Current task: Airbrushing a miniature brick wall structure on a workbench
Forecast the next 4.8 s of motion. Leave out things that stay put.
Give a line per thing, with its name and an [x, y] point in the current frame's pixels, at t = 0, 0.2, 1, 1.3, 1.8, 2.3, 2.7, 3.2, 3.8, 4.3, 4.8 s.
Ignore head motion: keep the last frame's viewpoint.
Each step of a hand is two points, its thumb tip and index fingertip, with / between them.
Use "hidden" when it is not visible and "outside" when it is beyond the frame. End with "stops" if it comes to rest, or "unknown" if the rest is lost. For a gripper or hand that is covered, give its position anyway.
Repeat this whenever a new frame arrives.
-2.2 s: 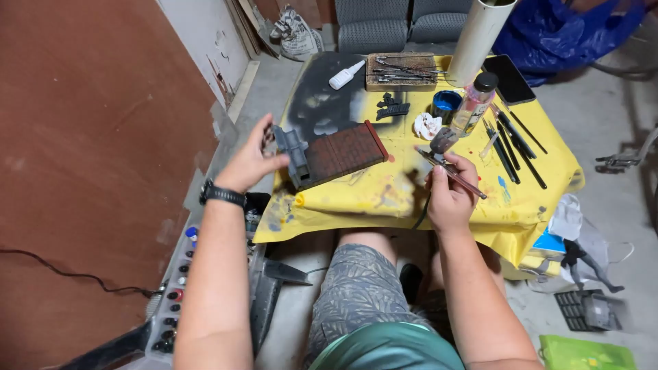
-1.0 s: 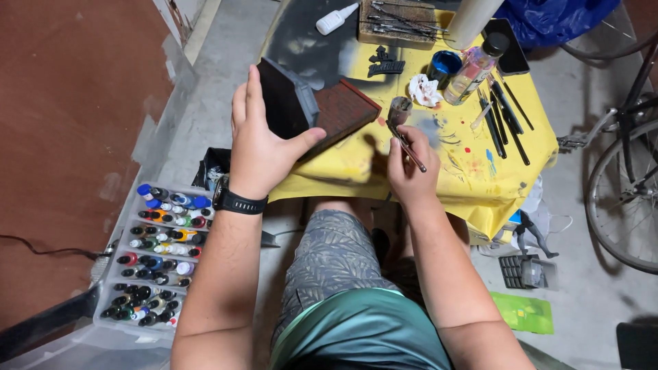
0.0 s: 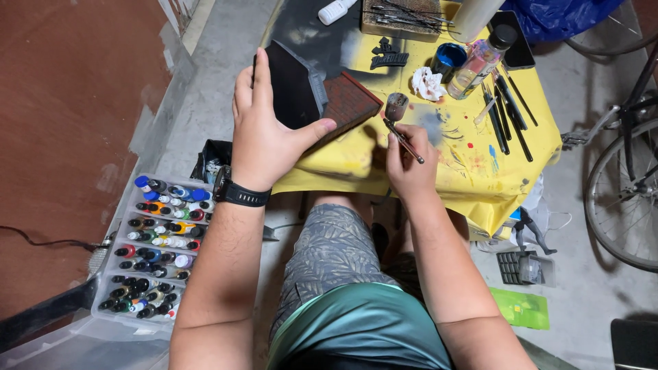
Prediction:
miniature brick wall with gray base: [325, 103] [325, 103] [325, 104] [331, 99] [337, 99] stops
airbrush with paint cup: [399, 135] [402, 134] [399, 136] [406, 134] [402, 138] [402, 137] [401, 134] [404, 122] [406, 106] [408, 97] [401, 111]
left hand: [331, 124]/[258, 50] [332, 124]/[258, 50] [331, 126]/[258, 50] [336, 149]/[279, 48] [333, 174]/[311, 79] [334, 177]/[316, 84] [334, 177]/[324, 94] [332, 178]/[327, 99] [334, 183]/[330, 104] stops
right hand: [393, 136]/[399, 129] [396, 135]/[403, 127] [393, 138]/[399, 132] [400, 135]/[405, 123] [396, 139]/[402, 130] [395, 139]/[402, 131] [394, 135]/[402, 127] [399, 123]/[406, 115] [399, 108]/[408, 99] [401, 98]/[411, 89] [396, 112]/[404, 103]

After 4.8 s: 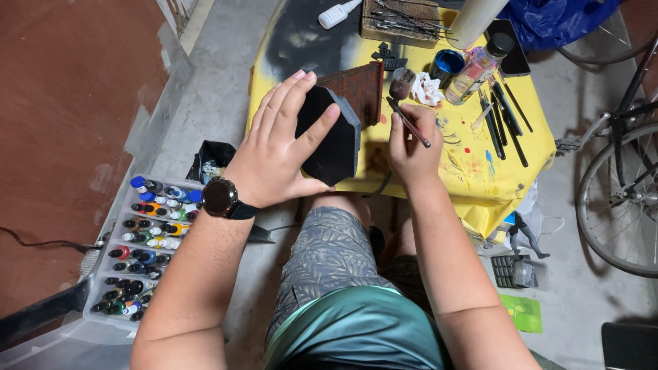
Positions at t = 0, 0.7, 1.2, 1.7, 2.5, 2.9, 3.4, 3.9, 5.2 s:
miniature brick wall with gray base: [344, 106] [345, 105] [330, 116] [319, 119] [325, 117] [320, 114] [311, 98] [294, 99] [316, 94]
airbrush with paint cup: [403, 116] [398, 145] [428, 145] [430, 143] [429, 143] [422, 135] [424, 134] [424, 135] [429, 128]
left hand: [337, 188]/[337, 112] [334, 182]/[338, 111] [319, 180]/[266, 100] [302, 162]/[228, 99] [315, 151]/[243, 80] [294, 137]/[246, 76] [284, 140]/[219, 97] [268, 153]/[200, 122] [315, 157]/[259, 111]
right hand: [398, 117]/[405, 108] [393, 146]/[400, 140] [424, 141]/[433, 127] [426, 142]/[432, 130] [425, 143]/[430, 131] [420, 134]/[424, 121] [422, 133]/[426, 123] [422, 135]/[427, 123] [428, 129]/[433, 118]

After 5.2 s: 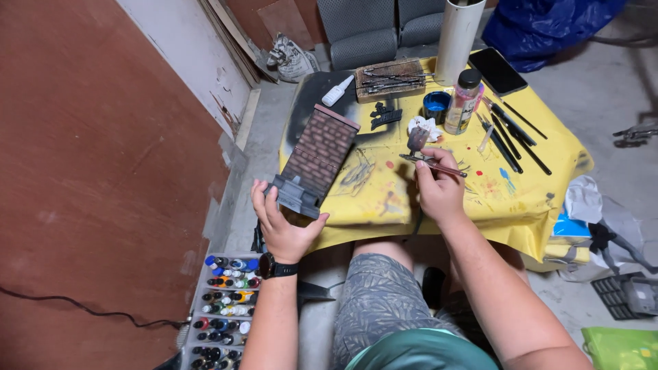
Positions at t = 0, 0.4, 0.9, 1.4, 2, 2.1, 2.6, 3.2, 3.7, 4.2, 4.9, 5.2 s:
miniature brick wall with gray base: [314, 161] [306, 177] [310, 181] [311, 180] [311, 180] [311, 181] [312, 182] [312, 183] [314, 184] [316, 185] [317, 185] [311, 175]
airbrush with paint cup: [425, 161] [403, 160] [396, 168] [394, 172] [393, 172] [395, 171] [392, 170] [393, 168] [394, 163] [392, 153] [383, 153] [402, 164]
left hand: [326, 209]/[272, 185] [331, 227]/[301, 190] [332, 238]/[316, 207] [330, 239]/[318, 209] [330, 240]/[318, 210] [330, 240]/[318, 210] [331, 243]/[320, 213] [332, 243]/[322, 214] [333, 244]/[324, 215] [335, 246]/[326, 216] [336, 245]/[326, 215] [329, 235]/[292, 217]
right hand: [424, 162]/[425, 152] [399, 159]/[398, 147] [395, 165]/[395, 155] [390, 170]/[391, 162] [390, 171]/[392, 163] [391, 169]/[392, 162] [390, 168]/[391, 159] [390, 167]/[392, 158] [389, 163]/[392, 154] [390, 151]/[392, 142] [379, 152]/[382, 144] [398, 162]/[399, 149]

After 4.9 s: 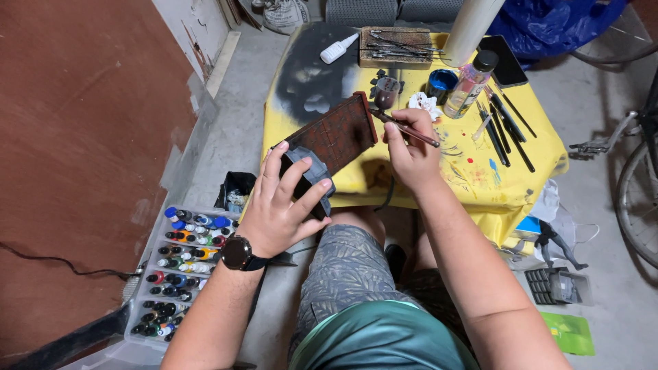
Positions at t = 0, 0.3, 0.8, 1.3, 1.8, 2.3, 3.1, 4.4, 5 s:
miniature brick wall with gray base: [325, 146] [319, 133] [322, 131] [322, 133] [323, 133] [305, 120] [317, 133] [313, 122] [314, 121]
airbrush with paint cup: [396, 123] [415, 138] [415, 134] [407, 137] [404, 139] [427, 141] [405, 101] [385, 79] [381, 84]
left hand: [334, 214]/[333, 180] [326, 202]/[296, 177] [326, 205]/[295, 201] [324, 207]/[298, 202] [325, 205]/[297, 199] [305, 190]/[233, 165] [261, 161]/[226, 138] [234, 122]/[252, 148] [236, 121]/[251, 149]
right hand: [391, 122]/[396, 114] [411, 136]/[415, 122] [410, 131]/[414, 119] [402, 135]/[406, 126] [400, 137]/[404, 129] [422, 139]/[426, 125] [398, 98]/[402, 88] [381, 79]/[386, 71] [378, 83]/[383, 75]

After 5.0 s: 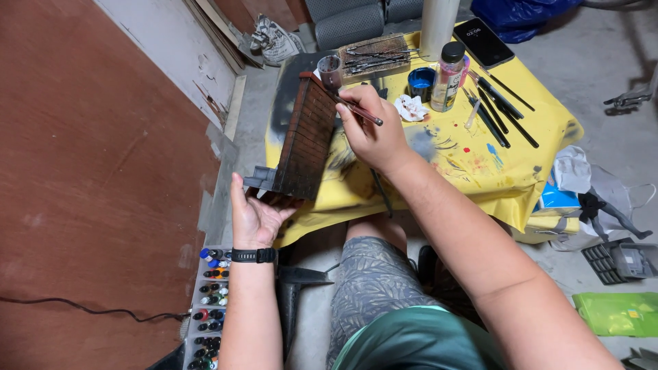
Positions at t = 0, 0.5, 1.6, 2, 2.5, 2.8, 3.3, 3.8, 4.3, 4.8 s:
miniature brick wall with gray base: [302, 147] [302, 147] [302, 147] [304, 147] [304, 147] [300, 145] [279, 144] [286, 148] [293, 147] [293, 153]
airbrush with paint cup: [344, 103] [350, 108] [357, 114] [353, 112] [347, 106] [358, 105] [381, 134] [344, 146] [348, 144] [346, 154]
left hand: [228, 166]/[255, 184] [229, 167]/[255, 185] [229, 163]/[256, 186] [230, 166]/[256, 184] [229, 164]/[257, 182] [227, 169]/[259, 179] [230, 181]/[262, 167] [252, 181]/[278, 168] [266, 165]/[277, 163] [269, 167]/[277, 164]
right hand: [341, 103]/[344, 95] [346, 109]/[349, 103] [354, 116]/[356, 108] [347, 111]/[350, 105] [343, 105]/[346, 99] [355, 104]/[358, 90] [374, 133]/[374, 117] [330, 151]/[330, 133] [326, 153]/[336, 133] [322, 163]/[336, 141]

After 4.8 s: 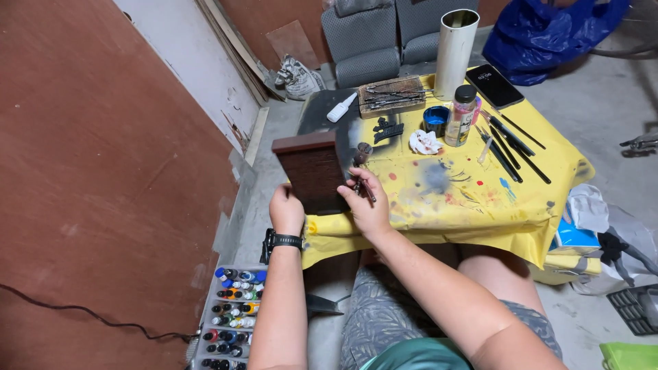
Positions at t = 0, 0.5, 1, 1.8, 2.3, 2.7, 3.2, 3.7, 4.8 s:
miniature brick wall with gray base: [314, 178] [306, 187] [310, 188] [306, 178] [306, 179] [307, 179] [309, 179] [309, 171] [310, 161]
airbrush with paint cup: [363, 180] [360, 193] [373, 169] [319, 159] [318, 160] [321, 158] [350, 157] [380, 174] [407, 175]
left hand: [290, 190]/[297, 187] [341, 206]/[282, 195] [339, 195]/[292, 182] [344, 186]/[303, 183] [344, 185]/[302, 181] [344, 187]/[305, 182] [349, 195]/[301, 186] [347, 192]/[284, 182] [304, 178]/[294, 169]
right hand: [340, 187]/[354, 168] [338, 202]/[348, 182] [368, 171]/[368, 152] [314, 159]/[314, 148] [312, 160]/[313, 150] [316, 157]/[317, 148] [346, 160]/[346, 140] [378, 174]/[379, 157] [404, 174]/[405, 158]

